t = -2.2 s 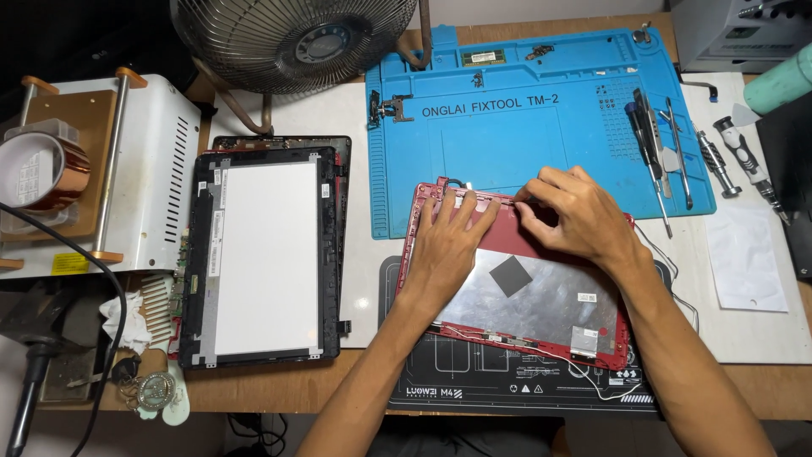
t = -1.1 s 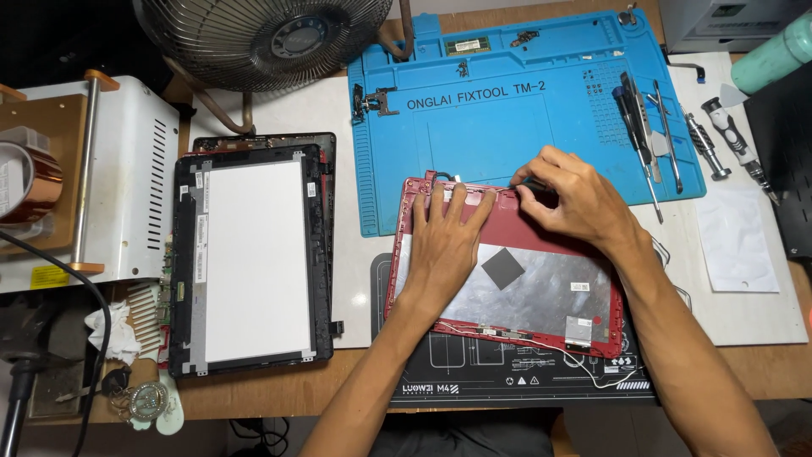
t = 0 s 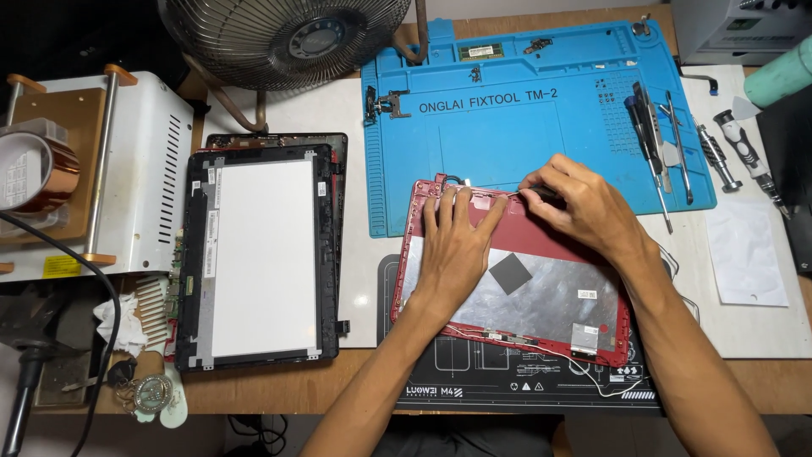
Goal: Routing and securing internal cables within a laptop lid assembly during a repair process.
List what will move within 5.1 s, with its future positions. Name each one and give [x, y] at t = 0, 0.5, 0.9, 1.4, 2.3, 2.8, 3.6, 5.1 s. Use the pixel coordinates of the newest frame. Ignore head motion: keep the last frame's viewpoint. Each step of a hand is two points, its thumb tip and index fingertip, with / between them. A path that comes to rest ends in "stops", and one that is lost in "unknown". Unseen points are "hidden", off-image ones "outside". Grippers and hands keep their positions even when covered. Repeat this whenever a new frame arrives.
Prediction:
left hand: [483, 225]/[500, 202] [469, 222]/[480, 199] [484, 227]/[500, 202] [485, 227]/[502, 203] [494, 233]/[511, 205] stops
right hand: [526, 195]/[527, 188] [524, 202]/[529, 196] [525, 197]/[529, 192] [523, 202]/[529, 196] [525, 207]/[529, 202] [529, 217]/[535, 212] [528, 209]/[532, 206] [531, 208]/[544, 210]

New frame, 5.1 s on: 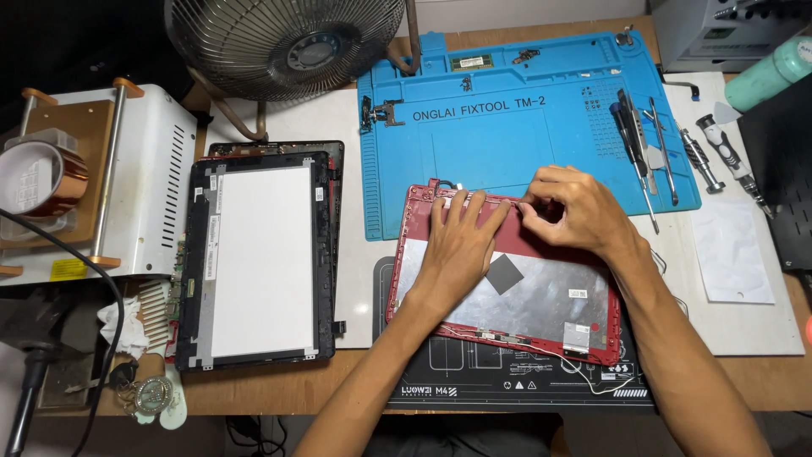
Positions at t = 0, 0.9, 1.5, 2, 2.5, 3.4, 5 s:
red laptop lid with foil lining: [505, 273] [500, 284] [497, 254] [497, 199] [525, 202] [588, 266] [481, 176]
thin white antenna wire: [570, 363] [570, 363] [570, 363] [570, 363] [570, 363] [420, 236] [458, 318]
left hand: [491, 234]/[506, 207] [507, 226]/[492, 220] [437, 194]/[427, 210] [416, 201]/[417, 223] [439, 243]/[445, 229] [417, 246]/[425, 263] [464, 258]/[438, 235]
right hand: [522, 210]/[534, 212] [523, 195]/[550, 216] [691, 131]/[671, 170] [602, 208]/[592, 209] [613, 176]/[602, 151] [605, 192]/[573, 176] [587, 162]/[581, 157]

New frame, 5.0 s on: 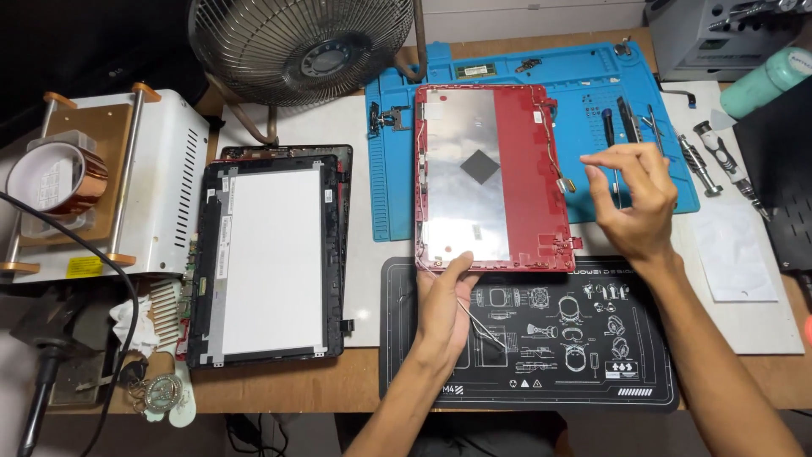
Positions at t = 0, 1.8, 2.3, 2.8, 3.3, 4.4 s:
thin white antenna wire: [469, 315] [469, 315] [490, 308] [509, 314] [429, 264] [426, 241]
left hand: [473, 258]/[447, 236] [540, 363]/[536, 329] [540, 318]/[570, 301] [546, 351]/[557, 316] [405, 273]/[428, 268] [401, 218]/[422, 189]

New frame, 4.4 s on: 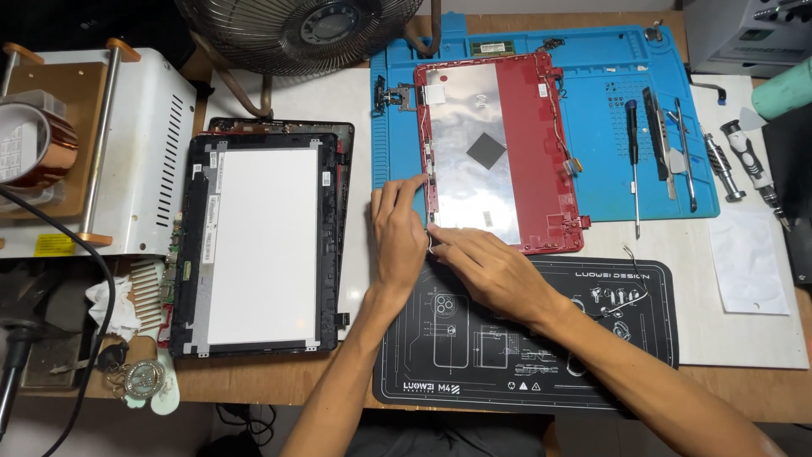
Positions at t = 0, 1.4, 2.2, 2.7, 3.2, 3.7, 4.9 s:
thin white antenna wire: [431, 241] [449, 237] [462, 229] [469, 225] [471, 221] [463, 225] [447, 237]
left hand: [403, 208]/[427, 179] [410, 213]/[432, 194] stops
right hand: [446, 254]/[435, 249] [459, 247]/[451, 245] [478, 235]/[472, 228] [475, 227]/[473, 224] [474, 228]/[474, 222] [471, 238]/[465, 225] [463, 243]/[445, 229]

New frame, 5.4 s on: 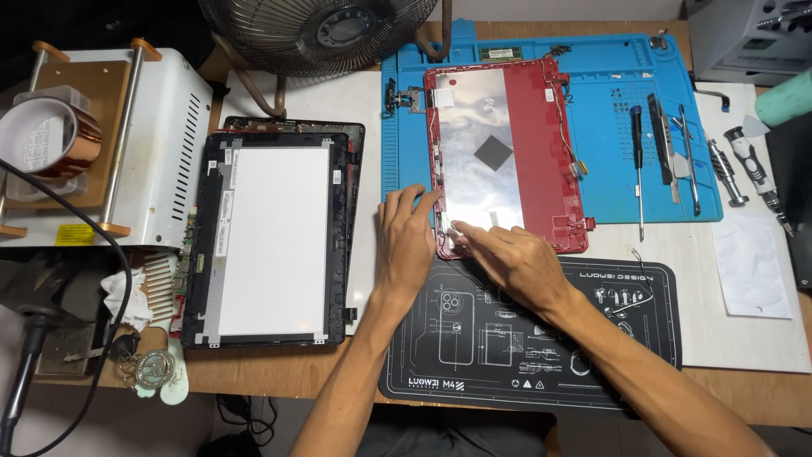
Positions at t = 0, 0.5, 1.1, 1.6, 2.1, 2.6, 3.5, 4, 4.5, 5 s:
thin white antenna wire: [454, 234] [450, 235] [468, 218] [463, 228] [453, 234] [469, 224] [451, 232] [451, 228] [456, 224] [460, 226]
left hand: [418, 215]/[439, 198] [418, 214]/[439, 200] [423, 218]/[441, 204] [426, 216]/[443, 203] [424, 218]/[443, 205] [418, 217]/[444, 201] [427, 218]/[448, 210] [442, 226]/[450, 212] stops
right hand: [470, 242]/[454, 228] [470, 242]/[449, 227] [481, 227]/[472, 217] [473, 233]/[463, 224] [470, 238]/[459, 231] [475, 228]/[467, 221] [460, 235]/[447, 227] [463, 231]/[449, 221] [465, 226]/[451, 220] [465, 227]/[457, 220]

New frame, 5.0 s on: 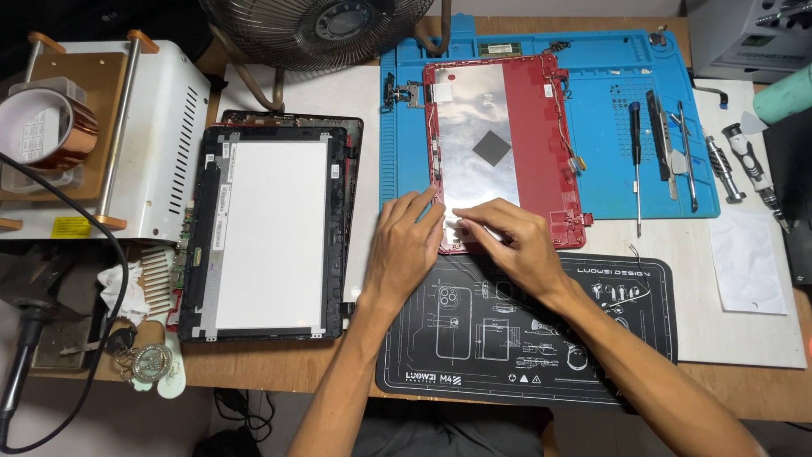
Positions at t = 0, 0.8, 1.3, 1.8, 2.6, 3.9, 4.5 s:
thin white antenna wire: [457, 221] [447, 244] [449, 248] [451, 245] [449, 240] [454, 245] [448, 239]
left hand: [440, 218]/[445, 212] [426, 229]/[444, 218] [424, 231]/[444, 223] [421, 233]/[443, 225] [417, 232]/[445, 224] [421, 233]/[445, 228] [423, 235]/[446, 233]
right hand: [463, 222]/[454, 215] [457, 252]/[454, 239] [457, 259]/[457, 250] [462, 248]/[462, 243] [466, 242]/[456, 239] [459, 256]/[455, 247] [465, 242]/[457, 241]

